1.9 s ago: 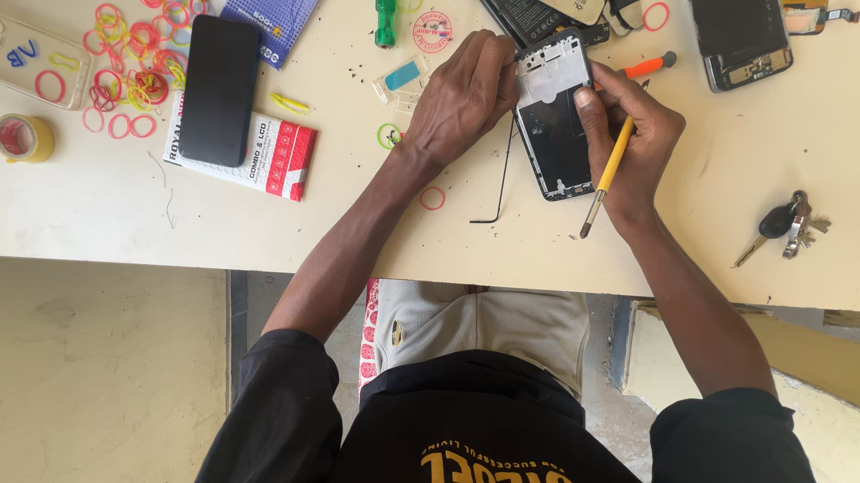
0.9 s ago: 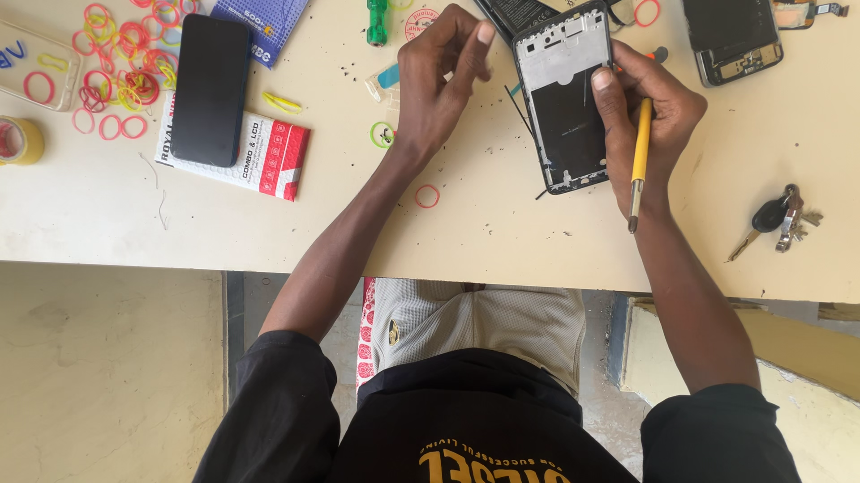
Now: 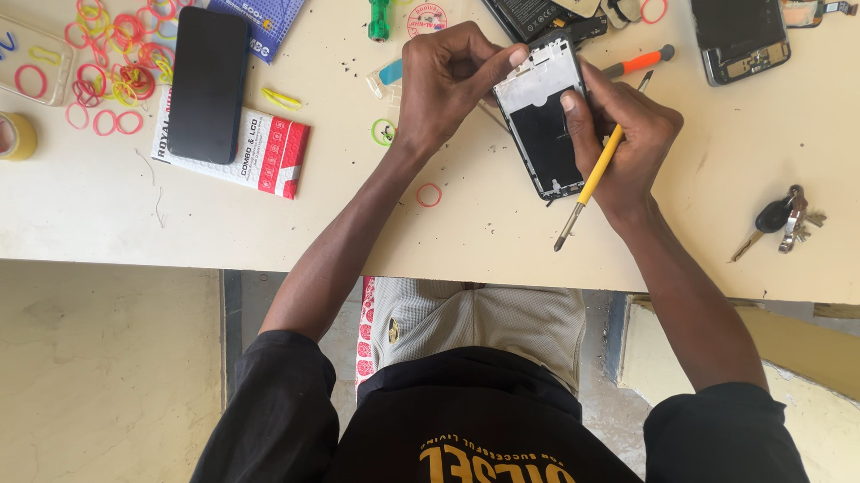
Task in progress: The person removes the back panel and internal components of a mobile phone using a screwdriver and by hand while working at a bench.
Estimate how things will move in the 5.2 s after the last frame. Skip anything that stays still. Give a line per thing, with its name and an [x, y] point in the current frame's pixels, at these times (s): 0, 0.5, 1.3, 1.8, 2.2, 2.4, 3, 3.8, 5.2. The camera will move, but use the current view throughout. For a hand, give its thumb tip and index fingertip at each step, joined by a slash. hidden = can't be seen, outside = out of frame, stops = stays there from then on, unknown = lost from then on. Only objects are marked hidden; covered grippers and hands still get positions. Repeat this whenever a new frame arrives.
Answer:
left hand: [516, 54]/[500, 74] [512, 56]/[502, 71] [516, 61]/[514, 58] [508, 60]/[505, 62] [525, 61]/[489, 82] [527, 65]/[488, 85] [509, 65]/[502, 67] [506, 71]/[501, 73] [523, 66]/[494, 83]

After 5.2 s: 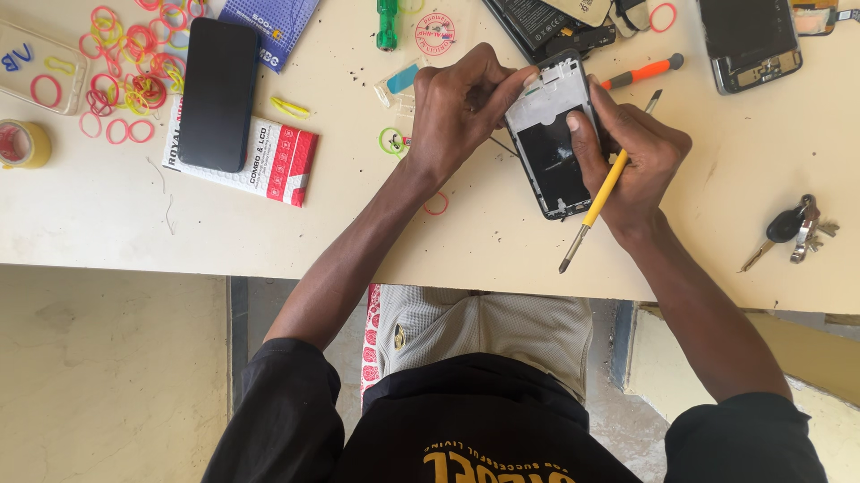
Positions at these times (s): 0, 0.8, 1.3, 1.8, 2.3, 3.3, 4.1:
yellow-handled brush: [607, 186] [619, 173] [606, 180] [601, 174] [598, 175] [605, 172] [606, 176]
left hand: [527, 76]/[498, 92] [519, 72]/[524, 56] [510, 83]/[509, 67] [502, 86]/[500, 73] [500, 76]/[502, 64] [503, 82]/[505, 72] [506, 81]/[509, 68]
right hand: [577, 114]/[593, 77] [586, 98]/[599, 69] [577, 107]/[590, 74] [564, 115]/[574, 79] [562, 120]/[567, 86] [567, 115]/[572, 88] [573, 115]/[580, 92]

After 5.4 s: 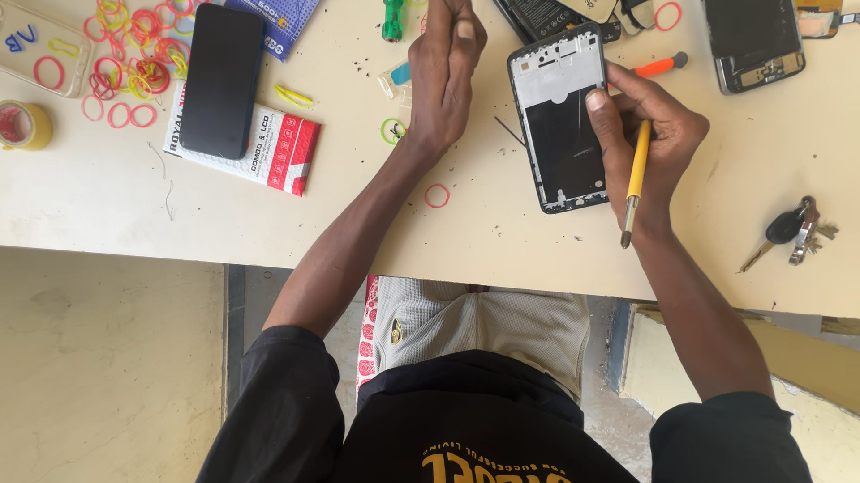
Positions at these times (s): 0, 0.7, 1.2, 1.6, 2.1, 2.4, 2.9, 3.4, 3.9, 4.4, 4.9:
opened phone frame with black and silver interior: [564, 119] [560, 125] [557, 126] [559, 126] [548, 131] [554, 126] [558, 124] [562, 122] [606, 101] [604, 95] [592, 83]
yellow-handled brush: [638, 164] [628, 164] [608, 162] [600, 163] [594, 168] [594, 159] [593, 159] [601, 156] [674, 132] [654, 137] [630, 138]
left hand: [464, 19]/[468, 27] [528, 57]/[501, 69] [531, 59]/[506, 62] [518, 66]/[512, 59] [530, 62]/[490, 71] [533, 56]/[507, 58] [516, 65]/[517, 53] [521, 66]/[517, 55] [535, 116]/[558, 68] [545, 100]/[555, 77] [533, 79]/[541, 69]
right hand: [595, 93]/[602, 72] [584, 104]/[593, 65] [578, 104]/[590, 70] [578, 104]/[589, 73] [570, 106]/[579, 69] [578, 101]/[588, 74] [579, 101]/[590, 78] [584, 98]/[593, 76] [640, 70]/[648, 45] [633, 67]/[648, 37] [614, 78]/[645, 35]

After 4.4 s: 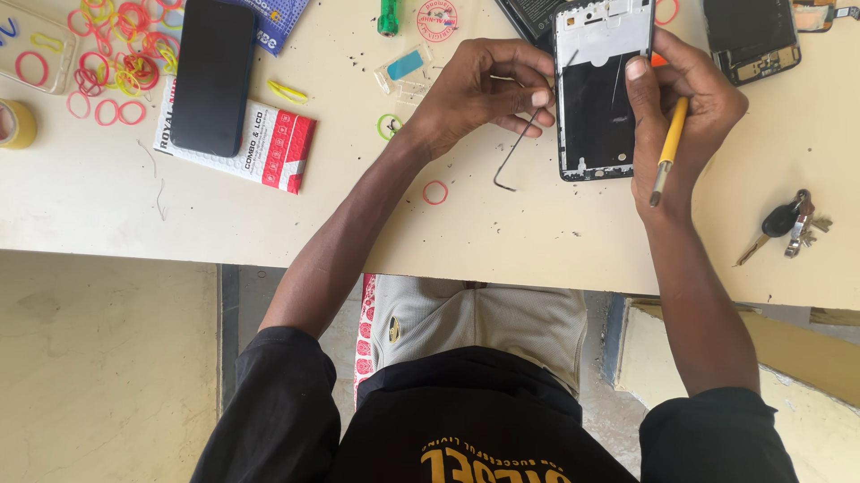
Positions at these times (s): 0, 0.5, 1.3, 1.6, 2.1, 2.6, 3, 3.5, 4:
opened phone frame with black and silver interior: [603, 91] [591, 79] [568, 90] [563, 90] [540, 78] [536, 85] [532, 137] [558, 73] [542, 78]
yellow-handled brush: [672, 134] [645, 135] [625, 145] [621, 151] [600, 157] [532, 146] stops
left hand: [544, 96]/[553, 73] [531, 74]/[539, 65] [522, 66]/[521, 56] [525, 60]/[522, 44] [504, 35]/[507, 16] [505, 70]/[531, 34] [525, 107]/[556, 89] [510, 38]/outside [493, 36]/outside
right hand: [633, 62]/[648, 32] [614, 74]/[644, 30] [581, 95]/[620, 64] [565, 114]/[622, 67] [558, 119]/[588, 95] [603, 118]/[598, 86] [580, 89]/[575, 83] [643, 60]/[650, 49] [627, 67]/[626, 59]

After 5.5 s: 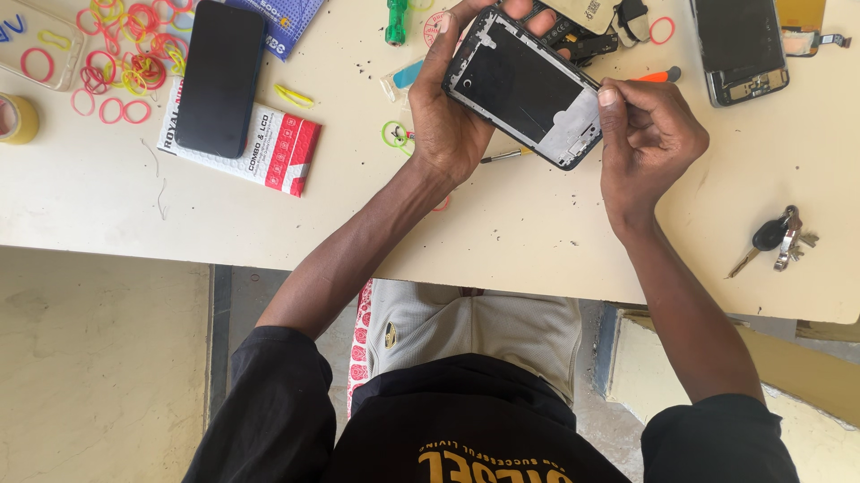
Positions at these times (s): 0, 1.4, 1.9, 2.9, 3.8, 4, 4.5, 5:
opened phone frame with black and silver interior: [524, 89] [521, 163] [527, 157] [525, 156] [527, 159] [525, 161] stops
left hand: [441, 27]/[491, 2] [565, 106]/[551, 95] [559, 109]/[554, 82] [551, 90]/[549, 86] [555, 116]/[558, 56] [553, 121]/[560, 64] [550, 120]/[552, 99] [554, 114]/[551, 97]
right hand: [608, 92]/[610, 87] [579, 101]/[576, 93] [585, 96]/[586, 88] [582, 101]/[581, 85] [582, 101]/[579, 99] stops

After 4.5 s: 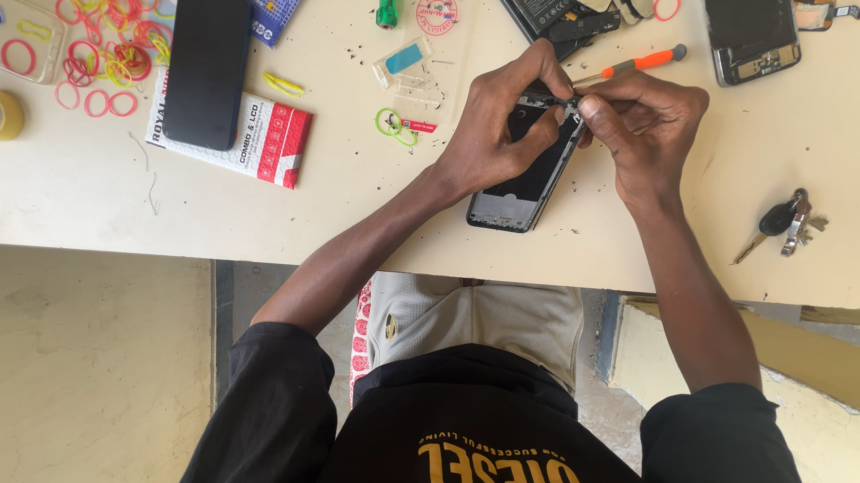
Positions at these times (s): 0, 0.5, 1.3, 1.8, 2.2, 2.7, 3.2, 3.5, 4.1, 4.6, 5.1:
opened phone frame with black and silver interior: [524, 161] [523, 161] [526, 161] [520, 150] [525, 150] [524, 144] [525, 140] [527, 142] [525, 137] [536, 134] [538, 138]
left hand: [555, 113]/[557, 91] [559, 107]/[556, 89] [573, 100]/[560, 94] [557, 82]/[547, 77] [555, 75]/[555, 35] [560, 69]/[584, 59] [556, 66]/[578, 48] [553, 60]/[585, 55] [547, 61]/[577, 48] [572, 80]/[588, 45] [570, 85]/[588, 53]
right hand: [584, 100]/[582, 93] [585, 99]/[583, 93] [581, 100]/[581, 102] [572, 102]/[570, 80] [580, 98]/[576, 75] [579, 99]/[576, 73] [567, 109]/[565, 92] [570, 110]/[568, 89] [571, 107]/[566, 86] [584, 96]/[587, 94] [587, 96]/[598, 106]

